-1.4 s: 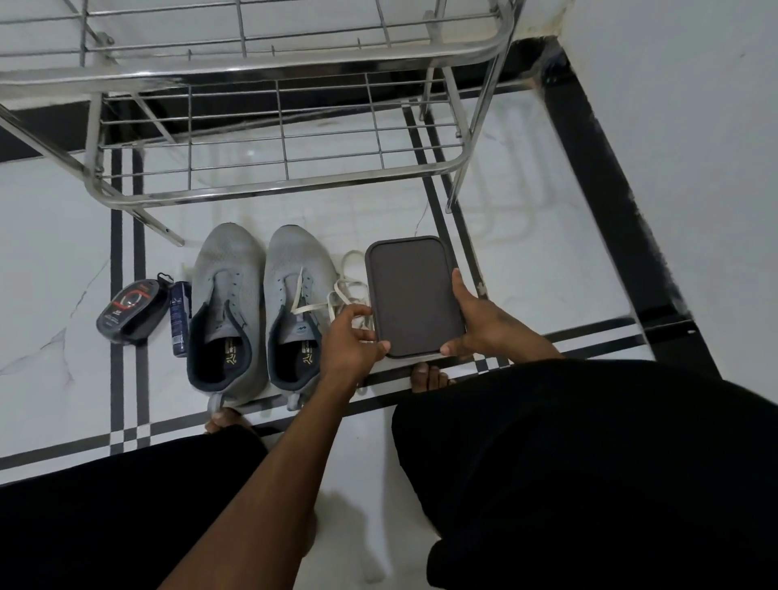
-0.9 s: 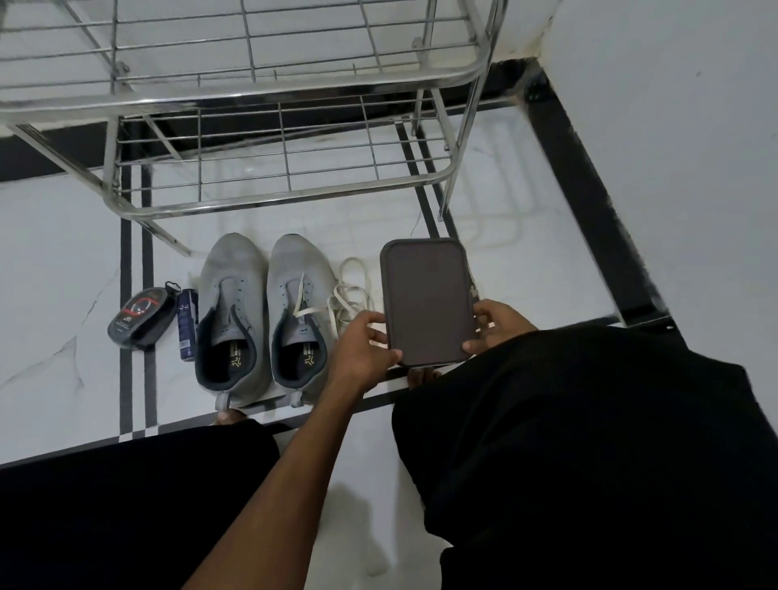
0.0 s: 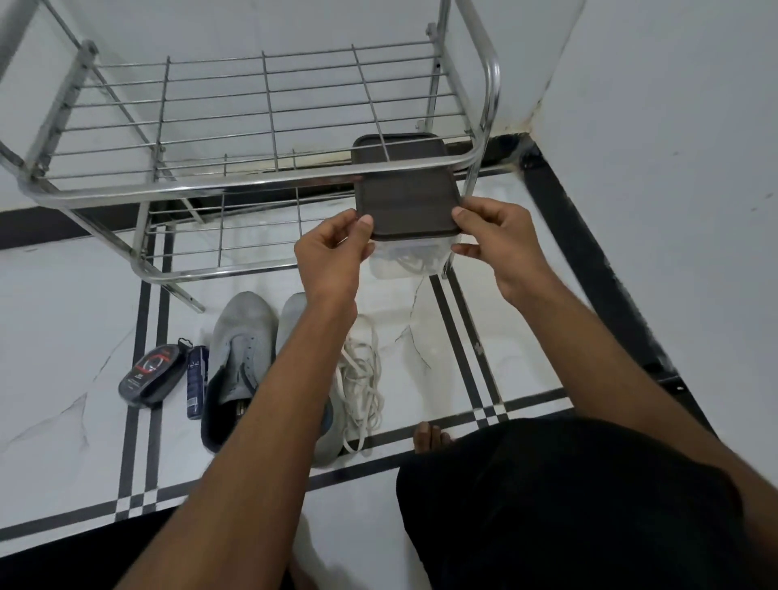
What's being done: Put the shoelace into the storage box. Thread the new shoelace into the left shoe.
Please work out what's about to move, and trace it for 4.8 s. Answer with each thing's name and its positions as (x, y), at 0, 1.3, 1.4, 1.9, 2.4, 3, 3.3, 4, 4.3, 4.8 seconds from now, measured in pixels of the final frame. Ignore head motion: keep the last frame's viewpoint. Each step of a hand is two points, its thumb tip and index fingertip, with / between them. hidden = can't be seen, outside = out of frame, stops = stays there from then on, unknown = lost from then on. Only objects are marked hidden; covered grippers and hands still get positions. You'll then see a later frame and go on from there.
clear storage box with brown lid: (407, 201) (401, 163) stops
grey sneaker: (295, 328) (295, 328) (295, 328) (308, 363) (323, 363) (372, 363) (373, 361) (375, 368) stops
white shoelace: (360, 380) (360, 380) (360, 380) (360, 380) (380, 361) (470, 359) (480, 344) (461, 350) (458, 333) (427, 327)
left hand: (367, 224)/(356, 218) (369, 264)/(363, 248) (368, 263)/(362, 248) (298, 378)/(300, 362) (312, 411)/(324, 366) (363, 401)/(373, 370) (395, 366)/(394, 354) (342, 285)/(341, 286) (359, 285)/(364, 303) (321, 331)/(320, 289)
right hand: (458, 214)/(449, 205) (426, 258)/(425, 243) (422, 259)/(423, 240) (368, 372)/(363, 346) (415, 383)/(399, 366) (495, 389)/(482, 370) (435, 377)/(425, 348) (423, 299)/(421, 310) (407, 279)/(406, 283) (395, 278)/(392, 291)

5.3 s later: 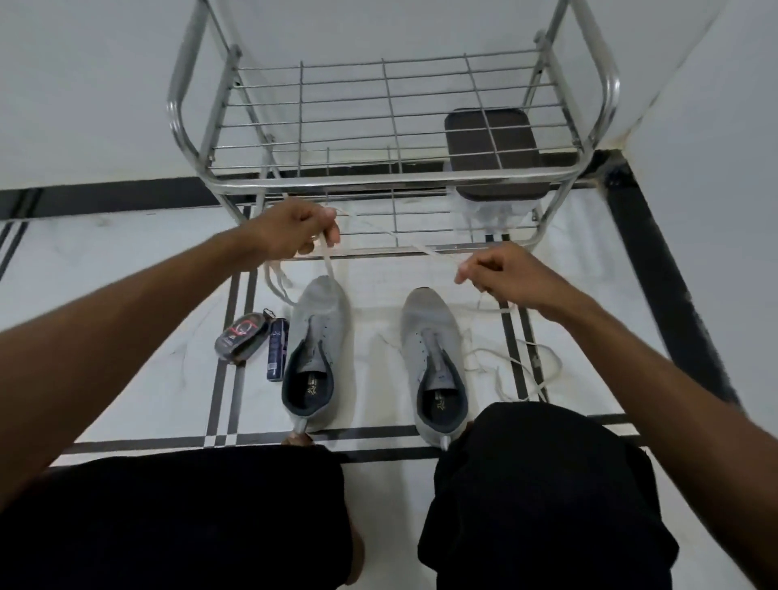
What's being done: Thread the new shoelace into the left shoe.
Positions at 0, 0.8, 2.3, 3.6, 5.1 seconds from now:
grey sneaker: (315, 350) (332, 344) (355, 358) stops
grey sneaker: (434, 362) (460, 353) (496, 358) stops
white shoelace: (450, 270) (409, 371) (409, 371) (434, 316) (433, 309)
left hand: (336, 211)/(337, 247) (358, 371)/(345, 337) (346, 364)/(363, 338) (324, 344)/(329, 349) (357, 326)/(357, 335)
right hand: (461, 265)/(456, 282) (421, 372)/(419, 364) (410, 383)/(395, 350) (480, 309)/(477, 316) (381, 333)/(373, 333)

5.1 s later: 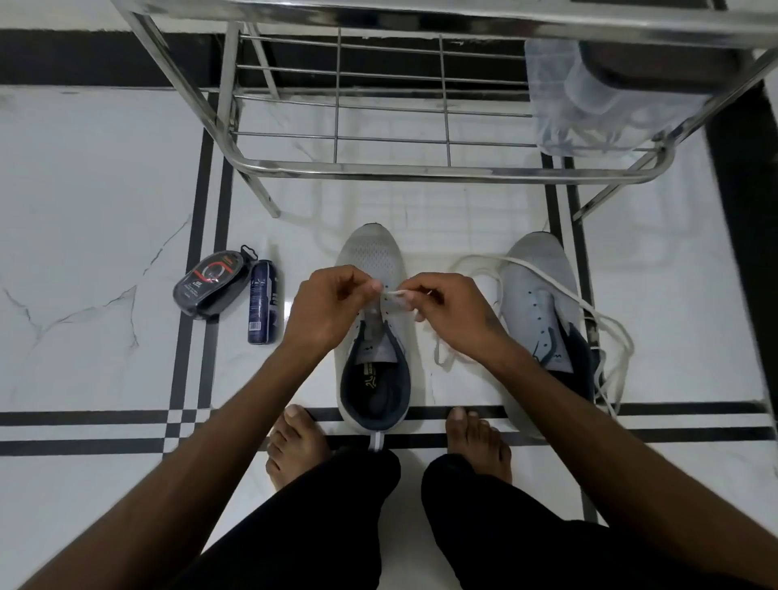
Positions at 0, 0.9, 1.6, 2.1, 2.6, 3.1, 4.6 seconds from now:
grey sneaker: (373, 328) (378, 334) (385, 342) (390, 344) (388, 350) (387, 354) (391, 358)
left hand: (376, 282)/(376, 294) (393, 315)/(384, 300) (398, 321)/(384, 304) (387, 316)/(387, 313) (384, 309)/(381, 307) (384, 315)/(383, 301) (382, 317)/(374, 307)
right hand: (409, 293)/(396, 293) (398, 294)/(405, 290) (408, 304)/(395, 293) (412, 308)/(409, 295) (392, 333)/(416, 308) (387, 333)/(407, 330) (391, 347)/(417, 314)

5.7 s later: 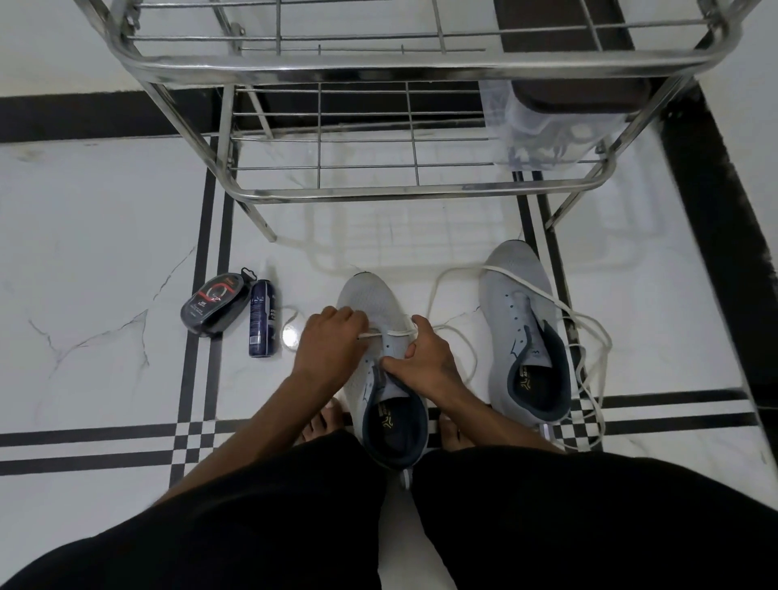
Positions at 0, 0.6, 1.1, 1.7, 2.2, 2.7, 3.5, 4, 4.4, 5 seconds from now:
white shoelace: (438, 280) (410, 329) (405, 330) (396, 329) (397, 327) (383, 333) stops
left hand: (356, 348)/(355, 337) (291, 330)/(289, 330) (345, 340)/(356, 326) (329, 330)/(324, 313) (360, 335)/(362, 326) (319, 315)/(318, 323) (377, 329)/(371, 328) (361, 329)/(360, 328) (371, 329)/(371, 329) (354, 339)/(360, 328)
right hand: (380, 358)/(401, 329) (377, 353)/(403, 325) (380, 363)/(413, 316) (398, 345)/(418, 327) (397, 350)/(406, 319) (394, 354)/(397, 308) (407, 356)/(399, 314) (406, 357)/(400, 314) (407, 358)/(395, 325) (407, 353)/(391, 328)

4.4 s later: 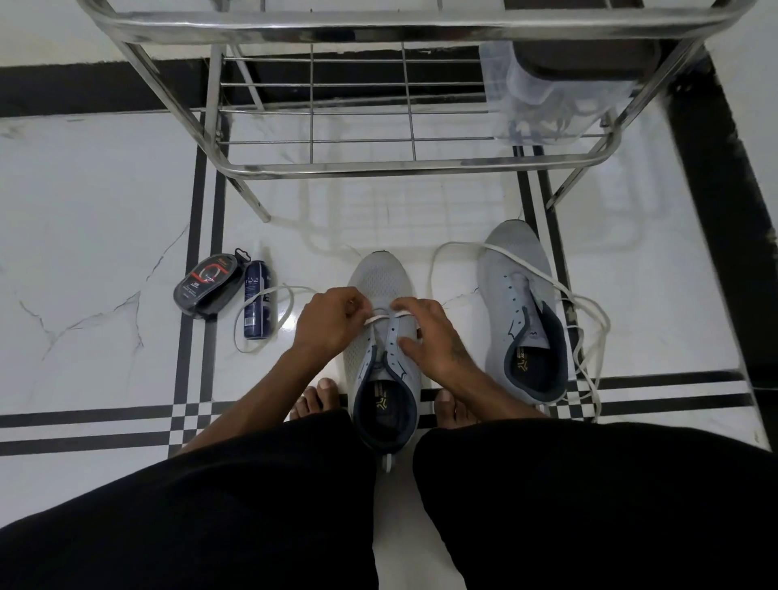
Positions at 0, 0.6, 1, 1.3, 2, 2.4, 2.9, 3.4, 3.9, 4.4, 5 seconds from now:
white shoelace: (389, 315) (383, 314) (386, 312) (388, 312) (387, 312) (387, 313) (379, 313) (373, 267) (396, 284) (404, 286) (386, 299)
left hand: (367, 310)/(368, 311) (350, 321)/(356, 309) (355, 315)/(359, 304) (358, 315)/(359, 307) (360, 313)/(360, 309) (352, 315)/(352, 309) (357, 307)/(352, 295) (329, 282)/(329, 268) (282, 299)/(284, 314) (309, 294)/(315, 303) (366, 302)/(354, 300)
right hand: (404, 339)/(391, 307) (403, 335)/(387, 309) (407, 308)/(412, 314) (423, 310)/(404, 309) (412, 305)/(420, 317) (406, 305)/(417, 320) (401, 302)/(410, 293) (362, 314)/(354, 271) (437, 281)/(435, 277) (444, 278)/(434, 280) (366, 311)/(358, 295)

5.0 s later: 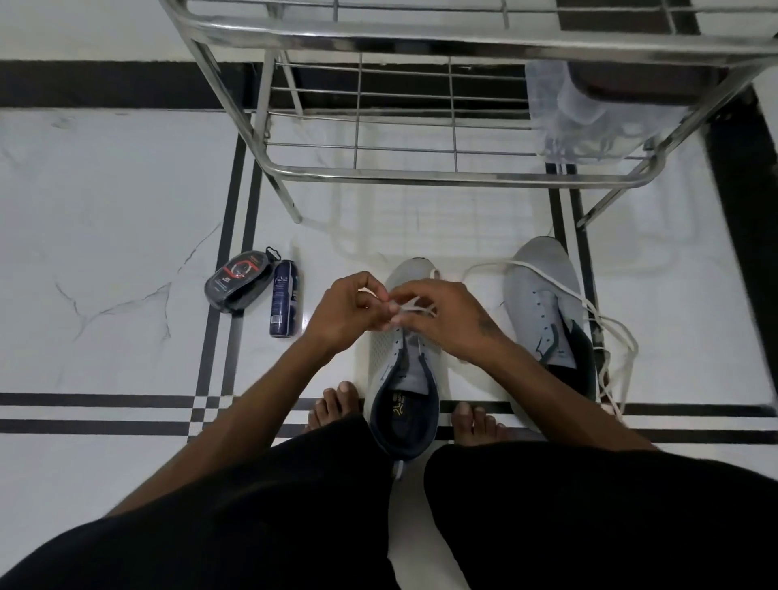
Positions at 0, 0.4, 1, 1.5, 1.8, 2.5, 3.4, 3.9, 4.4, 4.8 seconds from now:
grey sneaker: (405, 359) (405, 356) (406, 357) (410, 355) (411, 355) (423, 349) (421, 356) (418, 360) stops
white shoelace: (417, 307) (439, 286) (453, 294) (453, 297) (450, 296) (448, 299) (420, 321) (419, 327) stops
left hand: (396, 308)/(384, 306) (408, 328)/(389, 309) (389, 334)/(390, 316) (383, 337)/(396, 318) (384, 335)/(395, 316) (374, 298)/(379, 309) (300, 305)/(305, 307) (363, 316)/(369, 311) (377, 332)/(376, 306) (362, 333)/(363, 330)
right hand: (396, 317)/(389, 301) (416, 312)/(411, 307) (405, 319)/(417, 313) (408, 321)/(411, 321) (412, 323)/(400, 319) (425, 335)/(455, 321) (429, 338)/(467, 301) (423, 344)/(447, 314) (421, 345)/(450, 323) (419, 346)/(453, 322)

